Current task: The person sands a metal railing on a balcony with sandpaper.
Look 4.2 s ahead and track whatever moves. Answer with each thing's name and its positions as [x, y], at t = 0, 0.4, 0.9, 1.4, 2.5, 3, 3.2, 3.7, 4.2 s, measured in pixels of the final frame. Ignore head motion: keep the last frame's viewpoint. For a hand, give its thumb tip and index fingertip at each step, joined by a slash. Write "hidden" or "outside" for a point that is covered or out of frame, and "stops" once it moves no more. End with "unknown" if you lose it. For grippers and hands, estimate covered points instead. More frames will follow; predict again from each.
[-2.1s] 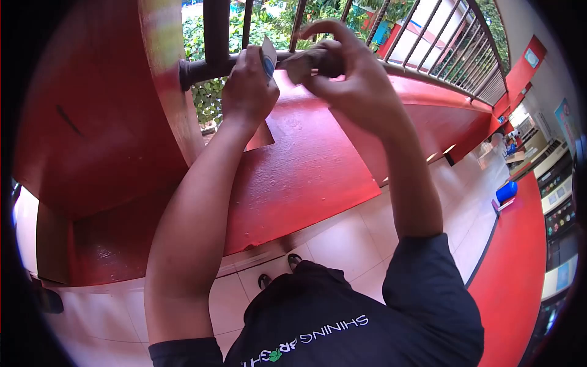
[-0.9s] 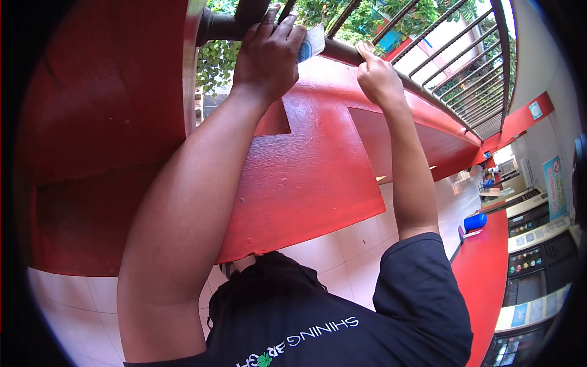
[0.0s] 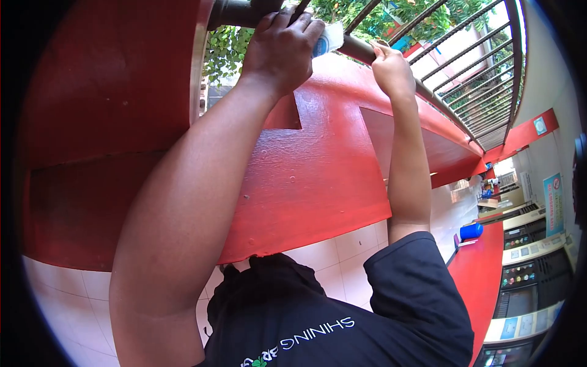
worn folded sandpaper with ragged edges: [380, 46] [397, 69] [392, 56] [391, 54] [386, 58] [345, 141] [355, 141] hidden hidden
brown sandpaper with blue-printed backing: [328, 39] [327, 38] [324, 37] [323, 35] [324, 36] [333, 41] [363, 65] [402, 106] [422, 119]
left hand: [302, 39]/[319, 21] [302, 39]/[319, 19] [304, 40]/[320, 22] [305, 39]/[323, 17] [303, 38]/[318, 23] [316, 47]/[332, 27] [366, 71]/[365, 54] [390, 137]/[395, 108] [368, 153]/[361, 135]
right hand: [379, 53]/[376, 46] [398, 74]/[397, 63] [388, 58]/[383, 56] [388, 57]/[382, 54] [388, 75]/[381, 53] [350, 161]/[343, 138] [382, 131]/[378, 113] [403, 116]/[397, 91] [429, 111]/[423, 112]

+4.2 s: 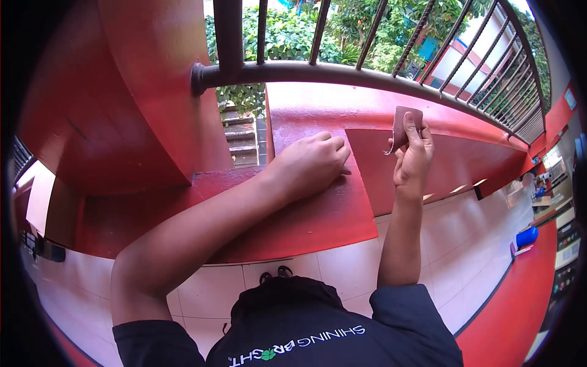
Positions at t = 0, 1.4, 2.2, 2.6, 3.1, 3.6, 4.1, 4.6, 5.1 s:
brown sandpaper with blue-printed backing: [405, 127] [285, 63] [289, 66] [282, 64] [287, 72] [279, 80] [387, 73] [319, 73] [289, 68]
right hand: [410, 115]/[407, 118] [289, 80]/[282, 60] [296, 85]/[289, 61] [300, 78]/[290, 60] [287, 89]/[283, 57] [274, 101]/[274, 70] [371, 80]/[385, 67] [302, 88]/[311, 60] [299, 90]/[277, 72]

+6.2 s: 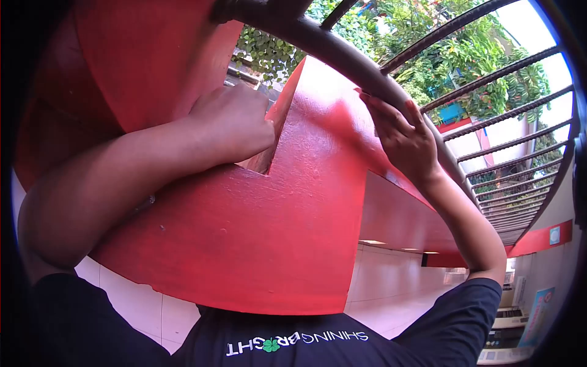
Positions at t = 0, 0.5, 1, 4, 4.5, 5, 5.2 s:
brown sandpaper with blue-printed backing: [365, 95] [420, 151] [340, 81] hidden hidden hidden hidden
left hand: [262, 122]/[248, 120] [291, 103]/[280, 96] [150, 292]/[157, 211] unknown
right hand: [382, 121]/[371, 97] [436, 159]/[431, 140] [392, 120]/[375, 94] unknown

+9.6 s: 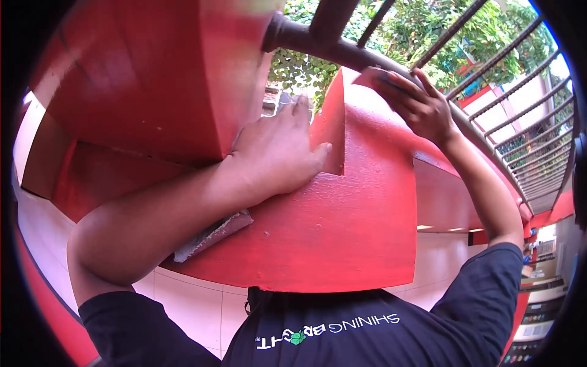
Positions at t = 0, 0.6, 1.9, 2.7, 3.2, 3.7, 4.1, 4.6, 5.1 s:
brown sandpaper with blue-printed backing: [372, 79] [373, 55] [380, 58] [385, 51] [376, 65] [385, 57] [356, 56] [390, 80] [382, 78]
left hand: [320, 143]/[295, 95] [326, 144]/[301, 98] [328, 148]/[303, 104] [321, 149]/[299, 108] [322, 151]/[298, 108] [323, 151]/[298, 107] [322, 149]/[298, 107] [323, 146]/[295, 111] [325, 148]/[300, 115]
right hand: [389, 97]/[371, 81] [399, 89]/[381, 72] [388, 74]/[379, 57] [383, 83]/[383, 60] [359, 98]/[369, 64] [394, 100]/[380, 69] [386, 96]/[363, 79] [403, 103]/[383, 87] [405, 102]/[384, 88]

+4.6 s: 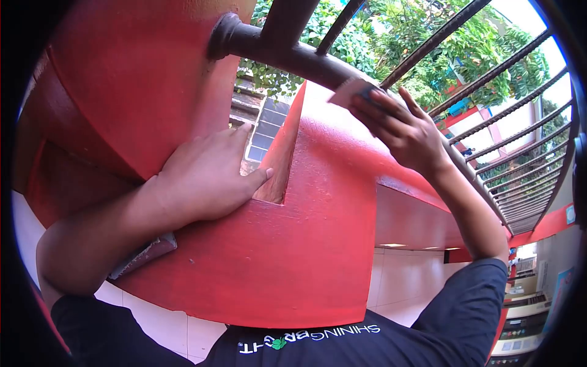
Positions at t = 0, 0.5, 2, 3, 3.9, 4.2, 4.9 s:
brown sandpaper with blue-printed backing: [354, 94] [345, 90] [331, 78] [333, 92] [283, 67] [280, 58] [400, 202]
left hand: [262, 168]/[240, 125] [266, 171]/[246, 130] [253, 120]/[253, 50] [259, 118]/[244, 51] [251, 117]/[252, 45] [241, 114]/[238, 51] [261, 125]/[258, 46]
right hand: [368, 121]/[344, 102] [370, 120]/[346, 102] [349, 111]/[330, 91] [358, 114]/[334, 100] [323, 101]/[295, 86] [321, 97]/[296, 81] [431, 212]/[418, 194]

